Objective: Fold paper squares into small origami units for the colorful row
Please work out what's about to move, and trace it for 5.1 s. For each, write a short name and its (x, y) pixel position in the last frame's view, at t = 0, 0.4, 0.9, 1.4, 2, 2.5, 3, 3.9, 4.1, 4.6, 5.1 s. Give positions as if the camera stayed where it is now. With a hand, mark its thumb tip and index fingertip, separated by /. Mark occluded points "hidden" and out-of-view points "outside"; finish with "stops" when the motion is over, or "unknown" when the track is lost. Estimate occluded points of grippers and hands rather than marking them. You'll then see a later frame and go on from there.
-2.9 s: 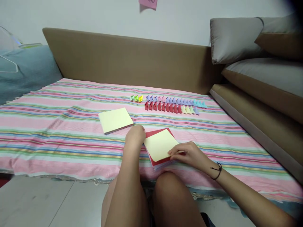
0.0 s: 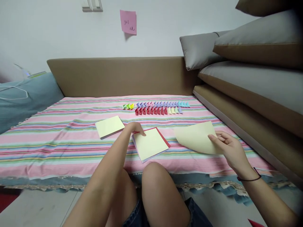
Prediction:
pale yellow paper sheet: (199, 137) (203, 141) (206, 140) (165, 118) (150, 136) (151, 135) (152, 141) (153, 141) (153, 142) (156, 135) (160, 141)
thin stack of purple, red and yellow paper: (151, 144) (149, 124) (154, 138) (152, 139) stops
left hand: (144, 131)/(143, 130) (144, 118)/(143, 113) (152, 151)/(154, 151) (148, 139)/(144, 125) (143, 143)/(141, 148) (141, 135)/(140, 132) (151, 147)/(154, 140) (154, 147)/(154, 140) (155, 147)/(154, 140) (153, 141)/(149, 128) (163, 146)/(158, 134)
right hand: (210, 136)/(208, 134) (217, 139)/(214, 138) (217, 138)/(215, 136) (168, 131)/(164, 131) (164, 141)/(162, 142) (159, 131)/(160, 134) (157, 138)/(158, 133) (159, 142)/(162, 135) (160, 136)/(161, 135) (160, 133)/(161, 134) (172, 153)/(171, 151)

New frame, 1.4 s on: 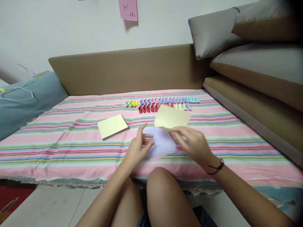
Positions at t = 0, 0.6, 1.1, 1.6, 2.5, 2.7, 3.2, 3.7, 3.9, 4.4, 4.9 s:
pale yellow paper sheet: (172, 118) (155, 137) (156, 136) (157, 142) (158, 143) (158, 143) (161, 137) (166, 149) (170, 178) (203, 199) (192, 175)
left hand: (153, 143)/(148, 125) (147, 146)/(145, 151) (145, 136)/(143, 133) (156, 149)/(159, 141) (159, 150)/(159, 141) (161, 150)/(159, 142) (158, 144)/(154, 129) (171, 157)/(164, 139) (190, 184)/(179, 161) (248, 216)/(216, 181) (212, 176)/(198, 162)
right hand: (176, 134)/(171, 133) (170, 143)/(169, 144) (165, 131)/(165, 135) (162, 139)/(163, 133) (164, 143)/(168, 135) (165, 137)/(167, 135) (166, 134)/(167, 135) (183, 166)/(181, 161) (195, 210)/(193, 191) outside/(233, 216) (231, 200)/(217, 190)

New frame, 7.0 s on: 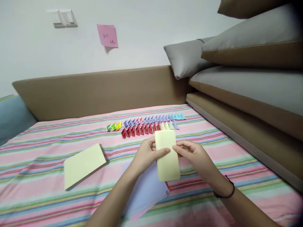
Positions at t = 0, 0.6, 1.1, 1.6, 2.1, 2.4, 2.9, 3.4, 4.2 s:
pale yellow paper sheet: (167, 155) (168, 162) (168, 164) (168, 165) (169, 166) (169, 167) (169, 166) (167, 162) (170, 160)
left hand: (171, 151)/(169, 143) (171, 156)/(170, 155) (172, 159)/(172, 156) (172, 159)/(173, 157) (172, 159)/(173, 158) (172, 158)/(173, 157) (172, 158)/(172, 158) (171, 158)/(171, 156) (170, 155)/(170, 152)
right hand: (172, 147)/(171, 150) (173, 154)/(172, 161) (174, 153)/(172, 153) (174, 153)/(172, 153) (174, 152)/(171, 153) (173, 151)/(171, 153) (173, 151)/(171, 153) (173, 155)/(171, 154) (175, 156)/(172, 155)

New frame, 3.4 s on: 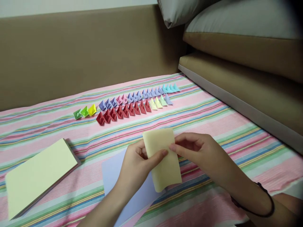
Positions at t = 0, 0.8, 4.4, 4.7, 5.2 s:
pale yellow paper sheet: (162, 159) (166, 154) (158, 193) (170, 157) (165, 168)
left hand: (168, 151)/(166, 147) (165, 148)/(165, 141) (161, 149)/(160, 139) (142, 137)/(164, 137) (165, 152)/(167, 148)
right hand: (170, 147)/(167, 146) (173, 147)/(169, 147) (183, 189)/(173, 199) (178, 150)/(182, 157) (172, 160)/(179, 166)

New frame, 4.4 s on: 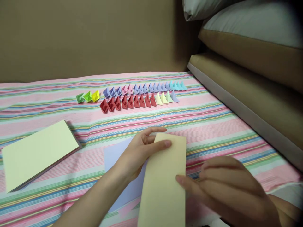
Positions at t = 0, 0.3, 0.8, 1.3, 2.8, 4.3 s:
pale yellow paper sheet: (165, 180) (178, 149) (171, 158) (168, 167) (169, 144) (172, 176)
left hand: (170, 140)/(167, 131) (154, 125)/(173, 128) (173, 143)/(173, 140) (170, 140)/(162, 142) (146, 121)/(159, 123) (161, 129)/(170, 130)
right hand: (189, 178)/(181, 185) (186, 143)/(190, 150) (180, 151)/(185, 157) (175, 160)/(181, 166) (189, 152)/(186, 157) (184, 160)/(182, 164)

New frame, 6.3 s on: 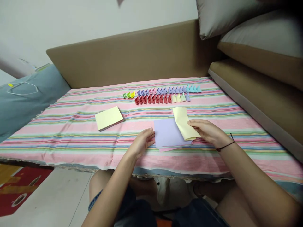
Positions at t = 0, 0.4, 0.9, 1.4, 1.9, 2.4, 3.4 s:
pale yellow paper sheet: (185, 124) (183, 129) (177, 116) (174, 129) (175, 133) (176, 136) (177, 138)
left hand: (154, 128)/(157, 130) (171, 122)/(169, 116) (170, 124)/(168, 125) (165, 131)/(168, 124) (171, 144)/(179, 139) (172, 148)/(177, 140) (171, 150)/(176, 141)
right hand: (187, 124)/(186, 123) (186, 122)/(184, 124) (182, 124)/(180, 120) (185, 127)/(185, 132) (183, 128)/(183, 131) (182, 129)/(184, 133) (182, 130)/(186, 133)

